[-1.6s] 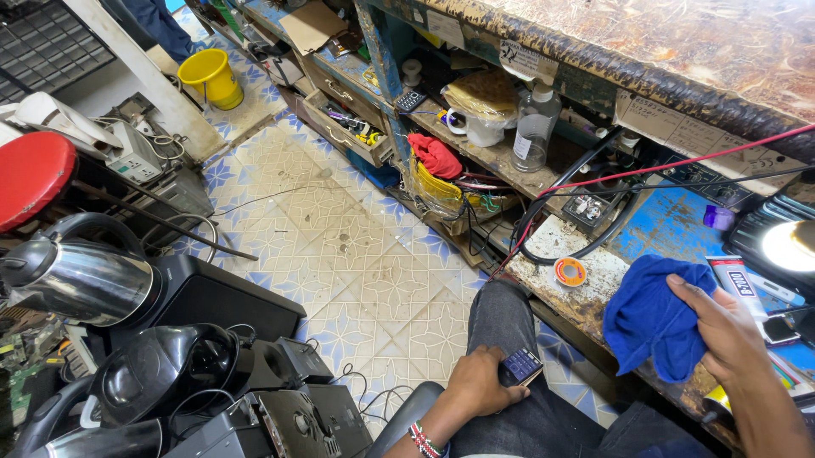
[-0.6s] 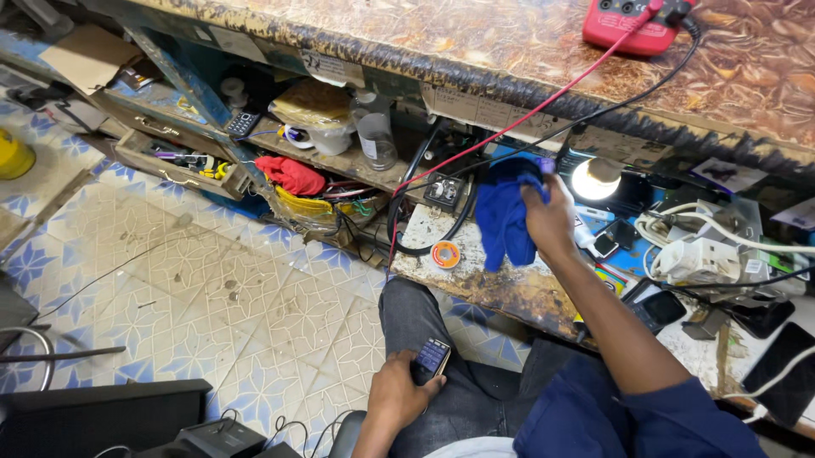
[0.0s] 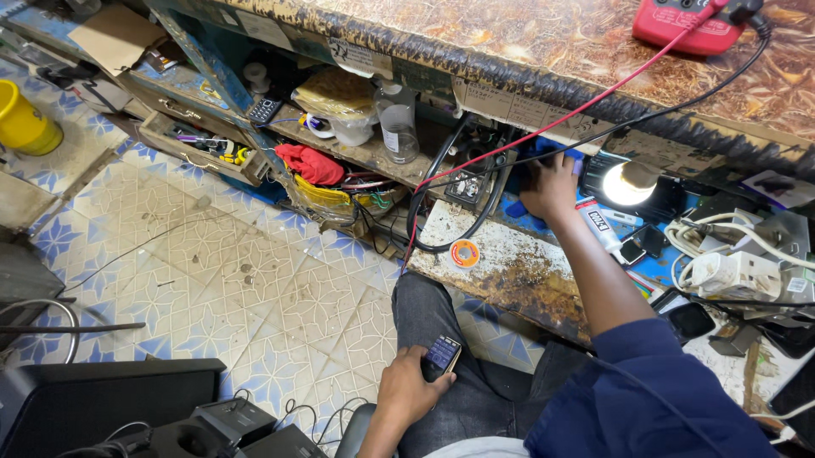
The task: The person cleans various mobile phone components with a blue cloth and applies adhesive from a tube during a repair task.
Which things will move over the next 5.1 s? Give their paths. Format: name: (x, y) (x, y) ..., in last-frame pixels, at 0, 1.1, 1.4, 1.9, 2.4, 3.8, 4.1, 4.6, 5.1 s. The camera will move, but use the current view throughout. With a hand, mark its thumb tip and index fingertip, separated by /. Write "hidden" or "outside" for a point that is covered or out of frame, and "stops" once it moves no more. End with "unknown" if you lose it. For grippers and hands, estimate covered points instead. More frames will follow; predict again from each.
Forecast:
blue cloth: (528, 184) (545, 272) (521, 261) stops
right hand: (526, 190)/(528, 158) (537, 259)/(534, 247) (507, 243)/(513, 250) (497, 192)/(507, 180) (499, 201)/(502, 187) (505, 191)/(510, 189) (498, 187)/(507, 189) (502, 198)/(505, 192) (503, 197)/(505, 193)

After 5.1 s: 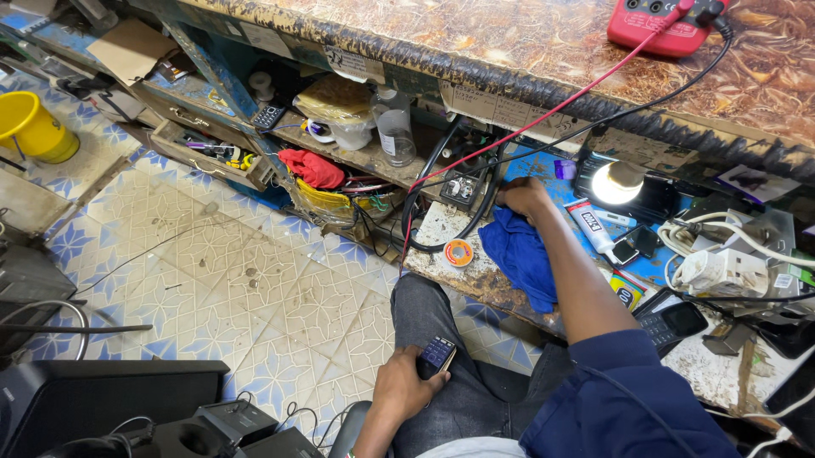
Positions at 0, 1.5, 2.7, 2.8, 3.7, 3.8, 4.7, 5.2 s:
right hand: (497, 201)/(500, 197) (499, 203)/(502, 198) (521, 192)/(514, 182) (520, 196)/(507, 183) (501, 201)/(497, 187) (498, 199)/(499, 193) (498, 198)/(498, 196) (511, 201)/(505, 199)

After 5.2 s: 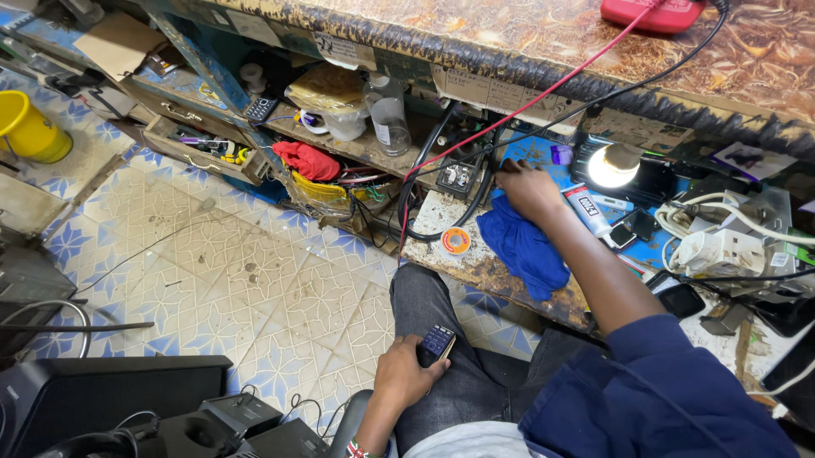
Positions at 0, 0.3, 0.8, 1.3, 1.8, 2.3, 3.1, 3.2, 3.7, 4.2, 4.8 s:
blue cloth: (521, 247) (521, 247) (521, 247) (521, 247) (521, 247) (521, 247) (521, 247) (521, 247) (501, 249) (509, 218) (522, 271)
right hand: (510, 186)/(504, 185) (495, 189)/(497, 177) (497, 184)/(505, 188) (493, 188)/(498, 177) (499, 185)/(506, 190) (498, 188)/(496, 181) (501, 187)/(497, 177) (500, 185)/(501, 178) (492, 228)/(511, 201) (510, 198)/(516, 178) (493, 291)/(493, 273)

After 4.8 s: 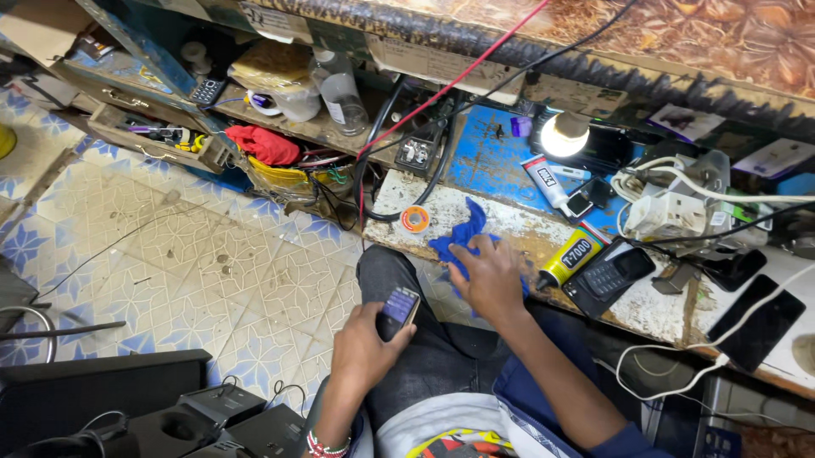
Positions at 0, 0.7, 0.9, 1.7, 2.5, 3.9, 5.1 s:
blue cloth: (463, 242) (488, 368) (491, 363) (455, 224) (415, 249) (460, 228) (445, 231)
small phone with dark blue keypad: (397, 310) (495, 168) (498, 158) (495, 172) stops
orange solder wire spool: (415, 219) (415, 219) (415, 219) (397, 236) (352, 227) (348, 217) (345, 218)
left hand: (412, 329)/(387, 310) (512, 178)/(475, 157) (531, 170)/(485, 161) (409, 242)/(396, 239) (373, 216)/(358, 208) (364, 201)/(349, 195) (362, 204)/(347, 198)
right hand: (453, 265)/(452, 248) (485, 349)/(471, 350) (491, 342)/(474, 340) (448, 251)/(454, 236) (421, 273)/(400, 259) (385, 248)/(383, 232) (424, 256)/(428, 220)

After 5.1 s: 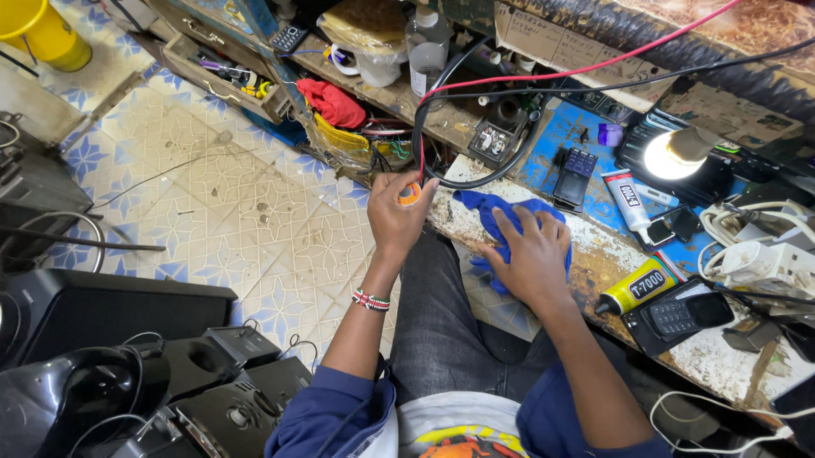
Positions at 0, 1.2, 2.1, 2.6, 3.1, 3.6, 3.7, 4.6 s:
blue cloth: (512, 229) (468, 225) (522, 260) (525, 259) (529, 255) (538, 247) stops
orange solder wire spool: (409, 193) (410, 193) (408, 201) (460, 228) (462, 205) stops
left hand: (434, 183)/(419, 174) (438, 182)/(421, 172) (433, 196)/(422, 186) (490, 225)/(471, 212) (467, 219)/(455, 189) (474, 219)/(456, 186) (472, 222)/(454, 186) (455, 229)/(448, 207)
right hand: (484, 250)/(496, 214) (445, 256)/(432, 222) (511, 271)/(503, 259) (526, 271)/(517, 257) (524, 272)/(519, 252) (492, 251)/(506, 222) (499, 269)/(504, 240) (505, 257)/(516, 237)

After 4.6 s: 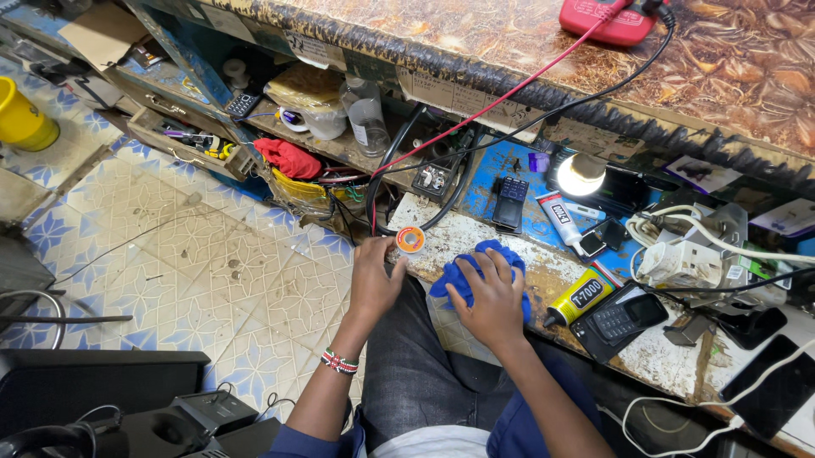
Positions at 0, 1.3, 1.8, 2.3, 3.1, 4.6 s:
blue cloth: (481, 275) (479, 275) (479, 275) (479, 275) (467, 297) (475, 321)
right hand: (451, 283)/(459, 263) (450, 282)/(458, 264) (449, 283)/(458, 263) (449, 282)/(458, 263) (454, 298)/(456, 286) (462, 296)/(469, 304)

